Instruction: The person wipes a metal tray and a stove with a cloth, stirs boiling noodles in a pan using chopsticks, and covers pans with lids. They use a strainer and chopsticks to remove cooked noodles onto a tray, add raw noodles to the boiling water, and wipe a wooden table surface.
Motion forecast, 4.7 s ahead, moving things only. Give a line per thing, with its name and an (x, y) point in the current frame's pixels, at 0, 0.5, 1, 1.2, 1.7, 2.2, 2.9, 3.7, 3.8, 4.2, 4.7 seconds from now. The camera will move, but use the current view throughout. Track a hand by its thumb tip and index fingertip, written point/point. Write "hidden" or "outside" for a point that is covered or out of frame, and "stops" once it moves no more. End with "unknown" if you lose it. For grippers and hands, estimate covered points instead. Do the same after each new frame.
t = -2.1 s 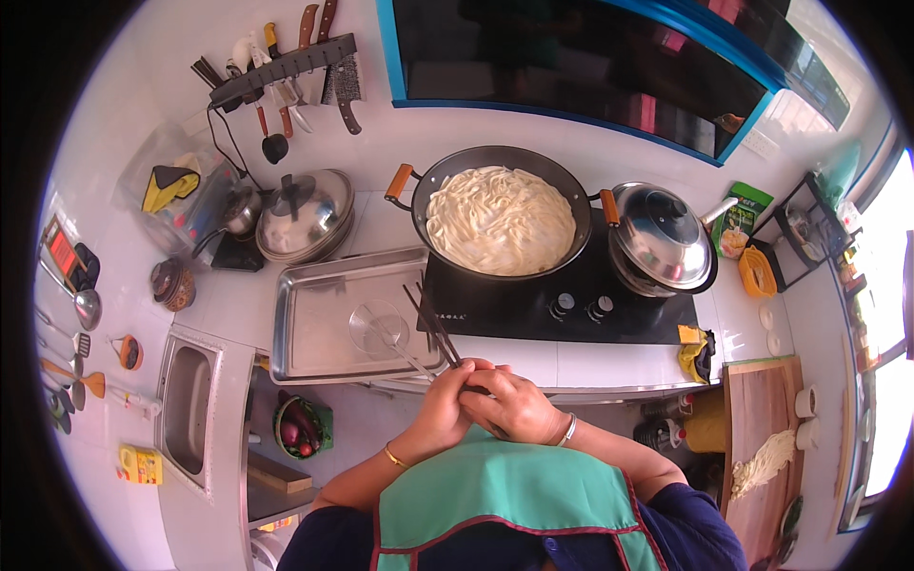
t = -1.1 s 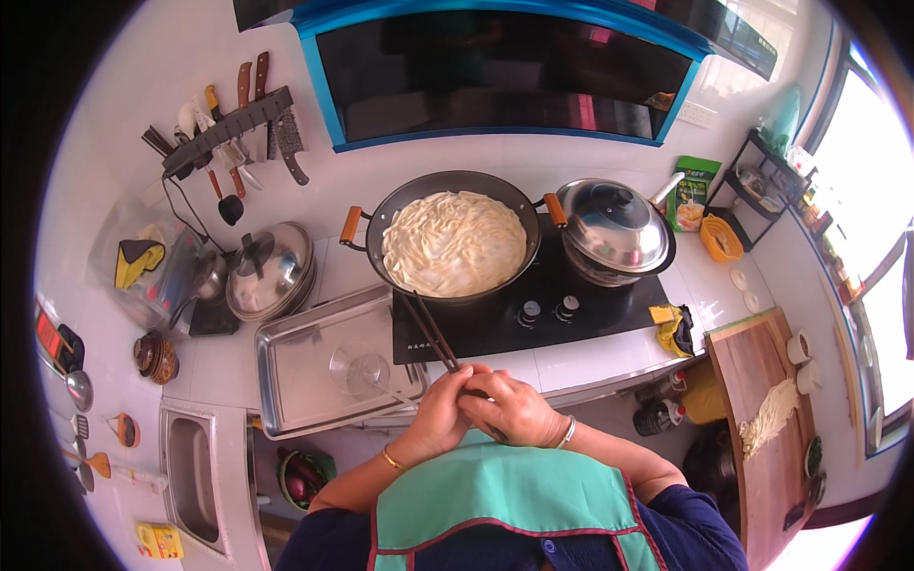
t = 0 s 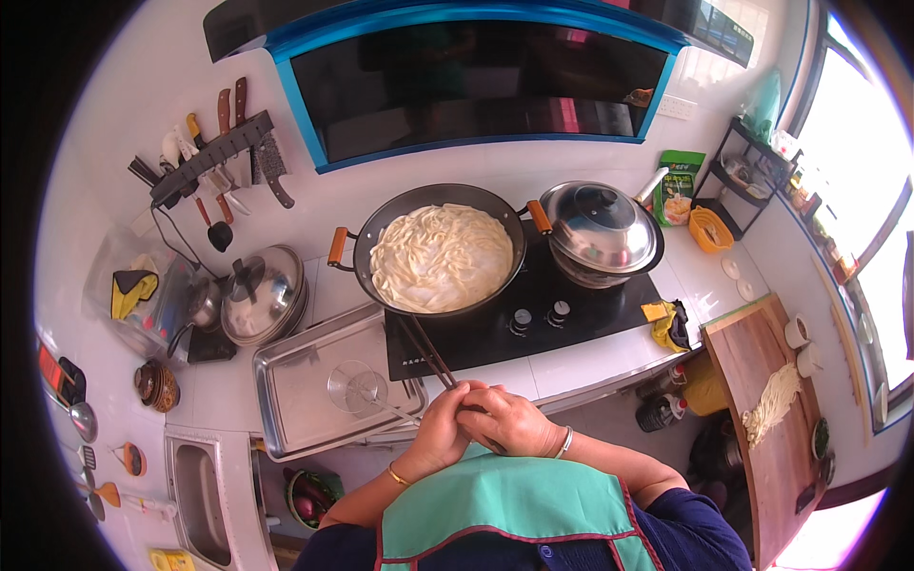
left hand: (460, 387)/(485, 390) (462, 385)/(486, 390) (466, 381)/(489, 385) (466, 382)/(490, 385) (472, 385)/(496, 386) (470, 387)/(494, 387) (454, 370)/(476, 372) (451, 369)/(470, 368) (451, 368)/(470, 367) (444, 370)/(463, 369) (459, 371)/(478, 375)
right hand: (474, 432)/(464, 421) (477, 432)/(467, 419) (479, 428)/(469, 414) (482, 428)/(471, 414) (487, 430)/(472, 415) (484, 430)/(469, 415) (584, 484)/(583, 484) (563, 422)/(549, 420) (586, 430)/(561, 415) (555, 439)/(537, 435) (756, 472)/(718, 422)

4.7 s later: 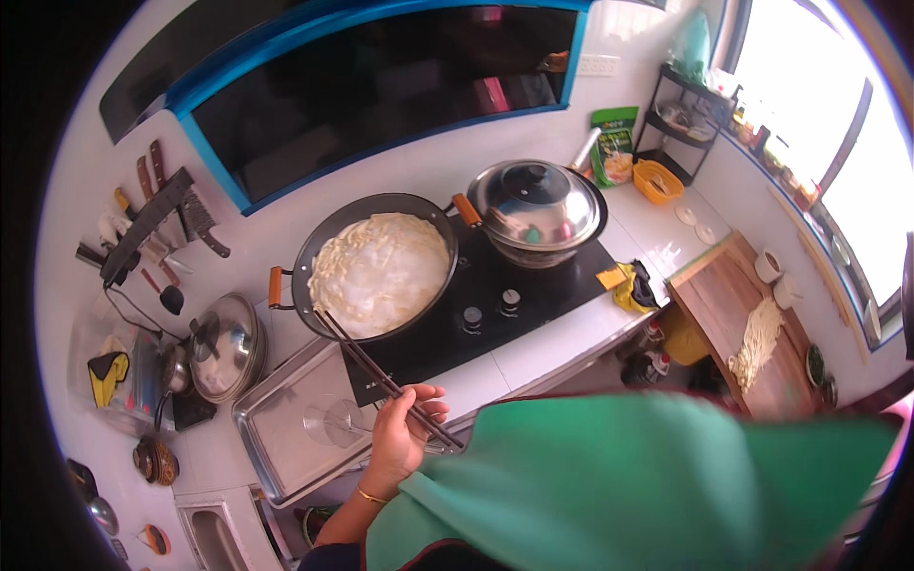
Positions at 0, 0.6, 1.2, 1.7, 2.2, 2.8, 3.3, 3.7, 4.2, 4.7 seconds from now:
pair of long dark chopsticks: (387, 385) (402, 378) (376, 385) (410, 390) (417, 328) (358, 311) (330, 222) (353, 241) (401, 193) (367, 245)
batch of boiled noodles: (378, 274) (378, 274) (378, 274) (378, 274) (378, 274) (378, 274) (362, 283) (377, 289) (370, 283) (368, 281)
left hand: (407, 393)/(428, 392) (415, 383)/(436, 384) (396, 392)/(415, 391) (406, 378)/(441, 376) (420, 401)/(440, 392) (353, 437)/(362, 433) (332, 413)/(339, 406) (326, 364)/(334, 357) (262, 282)/(256, 277) (270, 289)/(273, 283)

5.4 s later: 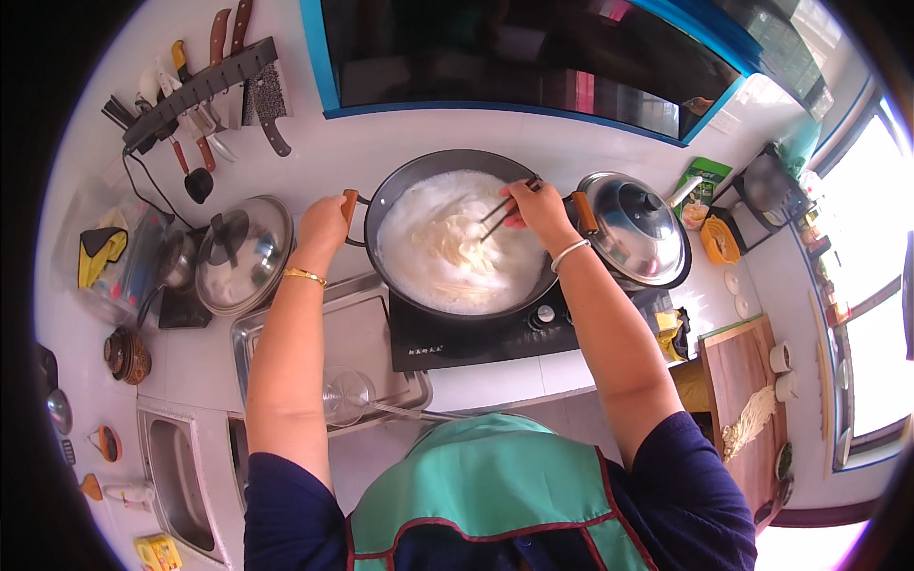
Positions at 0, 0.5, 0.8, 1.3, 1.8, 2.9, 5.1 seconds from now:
pair of long dark chopsticks: (508, 207) (445, 245) (506, 205) (529, 235) (509, 298) (425, 423) (568, 194)
wire mesh strainer with metal handle: (373, 404) (373, 404) (373, 404) (373, 404) (373, 404) (329, 393) (397, 248)
batch of boiled noodles: (460, 243) (447, 228) (468, 231) (470, 246) (470, 246) (470, 246) (487, 229)
left hand: (340, 208)/(343, 203) (334, 222)/(341, 210) (336, 236)/(339, 220) (405, 349)/(403, 335) (457, 396)/(458, 386) (385, 451)/(386, 444) (385, 311)/(386, 284)
right hand: (519, 186)/(509, 195) (443, 230)/(440, 234) (508, 192)/(507, 197) (559, 246)/(550, 237) (555, 333)/(545, 323) (452, 431)/(441, 426) (581, 177)/(575, 178)

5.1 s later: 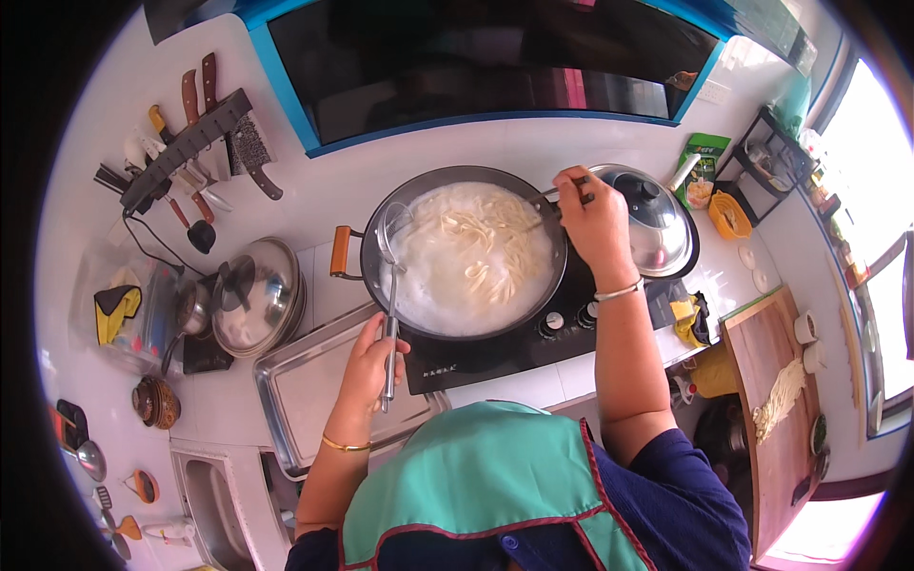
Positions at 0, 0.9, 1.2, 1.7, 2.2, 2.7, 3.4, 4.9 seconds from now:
pair of long dark chopsticks: (554, 200) (465, 193) (541, 239) (481, 194) (477, 279) (489, 200) (504, 198) (515, 39)
wire mesh strainer with metal handle: (394, 277) (404, 271) (400, 277) (407, 272) (413, 279) (412, 268) (417, 262) (397, 169)
batch of boiled noodles: (477, 248) (445, 242) (446, 237) (441, 237) (443, 232) (438, 215) (440, 222) (461, 125)
left hand: (390, 341)/(389, 313) (393, 303)/(402, 308) (387, 307)/(404, 310) (403, 302)/(407, 306) (403, 298)/(412, 303) (408, 298)/(415, 303) (405, 296)/(417, 301) (326, 242)/(381, 245)
right hand: (563, 181)/(559, 182) (483, 168)/(473, 181) (561, 194)/(549, 193) (494, 178)/(483, 187) (485, 288)/(477, 281) (494, 197)/(490, 195) (522, 182)/(513, 183) (522, 5)/(519, 38)

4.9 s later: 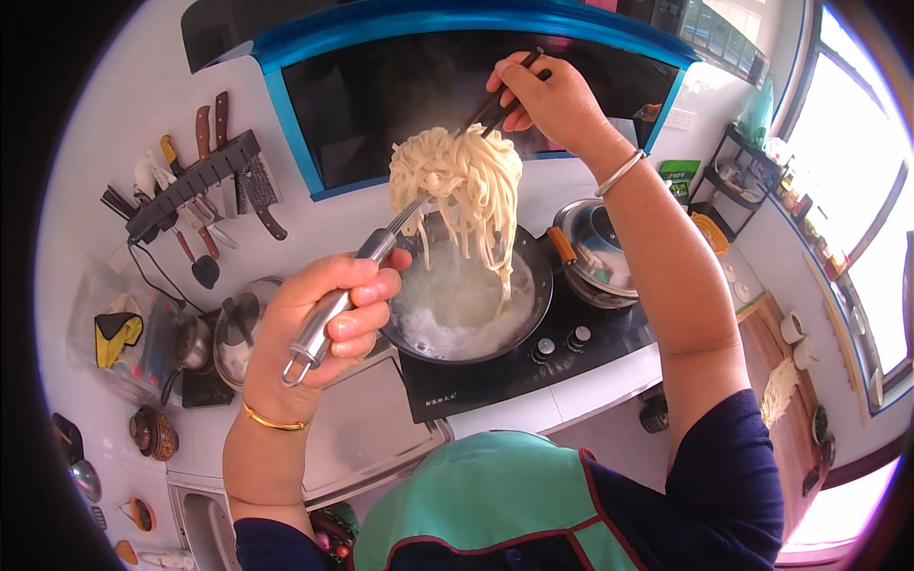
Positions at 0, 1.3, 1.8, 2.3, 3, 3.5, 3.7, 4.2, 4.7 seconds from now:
pair of long dark chopsticks: (497, 97) (510, 61) (509, 60) (512, 59) (510, 72) (358, 244) (321, 303) (276, 392) (335, 411)
wire mesh strainer with metal handle: (414, 206) (414, 174) (415, 176) (420, 175) (453, 201) (247, 285) (103, 385) (247, 478) (280, 457)
batch of boiled noodles: (458, 171) (465, 142) (466, 143) (469, 143) (472, 151) (363, 147) (196, 226) (275, 422) (328, 432)
left hand: (360, 261)/(401, 266) (340, 222)/(394, 231) (339, 224)/(397, 234) (343, 226)/(402, 236) (378, 249)/(447, 254) (159, 379)/(239, 367) unknown
right hand: (502, 68)/(500, 96) (511, 23)/(507, 53) (510, 23)/(506, 52) (515, 22)/(510, 53) (509, 22)/(509, 57) outside/(345, 0) unknown

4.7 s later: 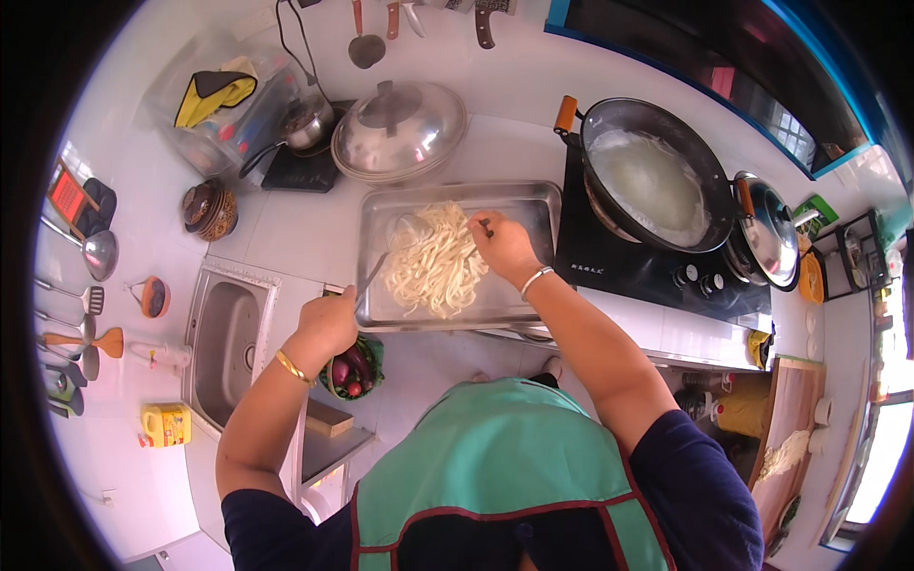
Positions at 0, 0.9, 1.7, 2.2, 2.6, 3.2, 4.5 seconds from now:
pair of long dark chopsticks: (483, 231) (746, 196) (715, 151) (763, 174) (696, 159) (750, 170) (494, 271)
wire mesh strainer with metal handle: (381, 261) (706, 135) (741, 156) (775, 150) (728, 174) (772, 173) (438, 269)
left hand: (349, 326)/(350, 307) (588, 187)/(595, 149) (646, 191)/(638, 189) (648, 189)/(650, 186) (627, 199)/(626, 205) (653, 197)/(657, 199) (416, 341)/(419, 307)
right hand: (476, 228)/(475, 230) (759, 185)/(751, 187) (726, 148)/(720, 149) (778, 176)/(768, 174) (709, 152)/(699, 155) (757, 171)/(749, 168) (496, 286)/(494, 278)

